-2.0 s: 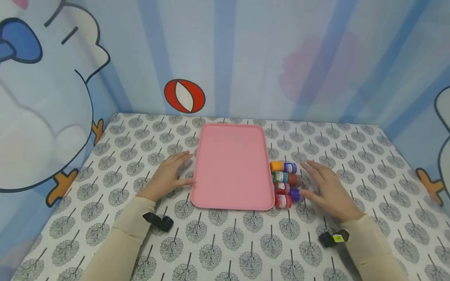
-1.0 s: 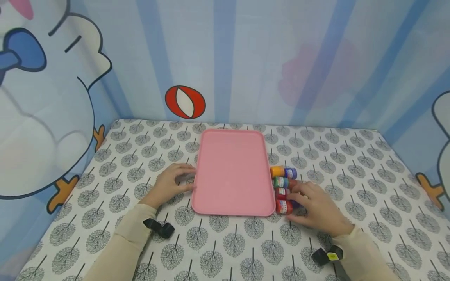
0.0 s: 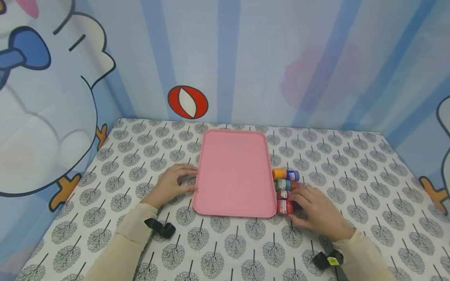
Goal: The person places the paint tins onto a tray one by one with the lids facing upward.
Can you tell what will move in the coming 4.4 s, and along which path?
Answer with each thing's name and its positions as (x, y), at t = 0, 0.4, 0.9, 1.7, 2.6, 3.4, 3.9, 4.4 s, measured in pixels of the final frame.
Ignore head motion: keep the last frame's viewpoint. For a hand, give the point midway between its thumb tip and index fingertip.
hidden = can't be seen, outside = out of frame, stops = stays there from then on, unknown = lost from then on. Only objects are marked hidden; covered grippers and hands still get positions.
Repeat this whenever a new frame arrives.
bright red paint tin: (285, 207) (288, 205) (287, 202) (274, 199) (254, 202) (246, 204) stops
right hand: (281, 200) (283, 200) (281, 196) (270, 193) (251, 197) (243, 198) (242, 197) (251, 191)

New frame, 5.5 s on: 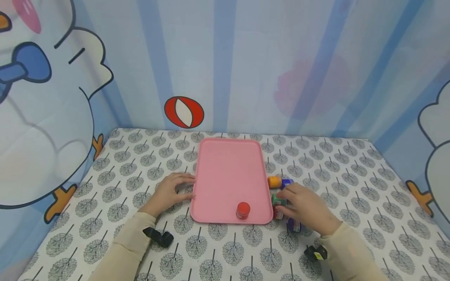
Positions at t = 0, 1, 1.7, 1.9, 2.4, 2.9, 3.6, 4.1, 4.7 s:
dark red paint tin: (278, 214) (280, 212) (281, 214) (283, 212) (278, 204) (267, 199) (252, 195) (246, 196) (244, 196)
right hand: (272, 198) (276, 207) (277, 209) (276, 207) (271, 200) (262, 193) (249, 191) (243, 192) (240, 192)

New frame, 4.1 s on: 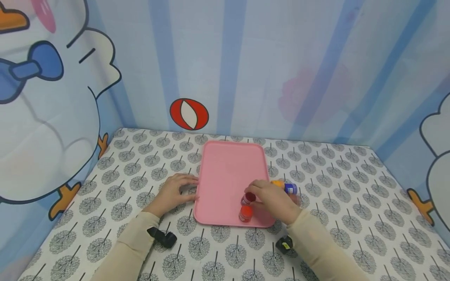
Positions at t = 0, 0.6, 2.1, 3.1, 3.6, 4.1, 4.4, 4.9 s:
right hand: (246, 194) (243, 195) (272, 204) (292, 217) (294, 225) (294, 224) (294, 223) (292, 216)

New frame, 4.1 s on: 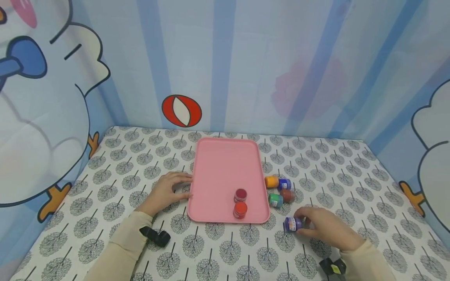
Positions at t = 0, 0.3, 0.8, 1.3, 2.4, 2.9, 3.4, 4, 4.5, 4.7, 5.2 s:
purple paint tin: (293, 224) (293, 224) (293, 219) (287, 208) (264, 190) (257, 186) (250, 184) (243, 184) stops
right hand: (288, 219) (288, 219) (286, 212) (280, 200) (260, 186) (252, 182) (246, 180) (240, 180) stops

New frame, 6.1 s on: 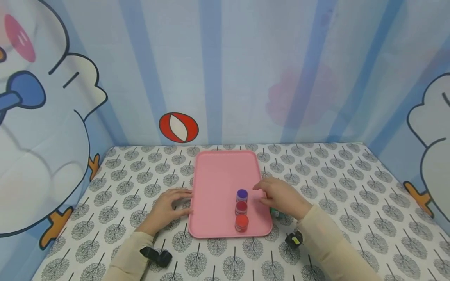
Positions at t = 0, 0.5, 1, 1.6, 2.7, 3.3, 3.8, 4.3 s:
green paint tin: (275, 212) (275, 212) (275, 212) (275, 212) (276, 206) (275, 204) (270, 206) (263, 214)
right hand: (253, 190) (259, 194) (265, 198) (272, 206) (271, 202) (268, 200) (263, 203) (257, 209)

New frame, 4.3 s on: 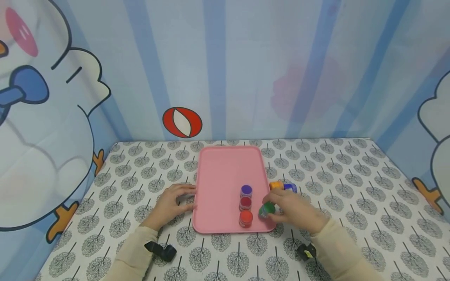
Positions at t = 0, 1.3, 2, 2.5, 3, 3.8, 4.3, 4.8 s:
green paint tin: (267, 210) (263, 218) stops
right hand: (262, 205) (256, 213) (264, 203) (273, 194) (282, 195) (289, 197) stops

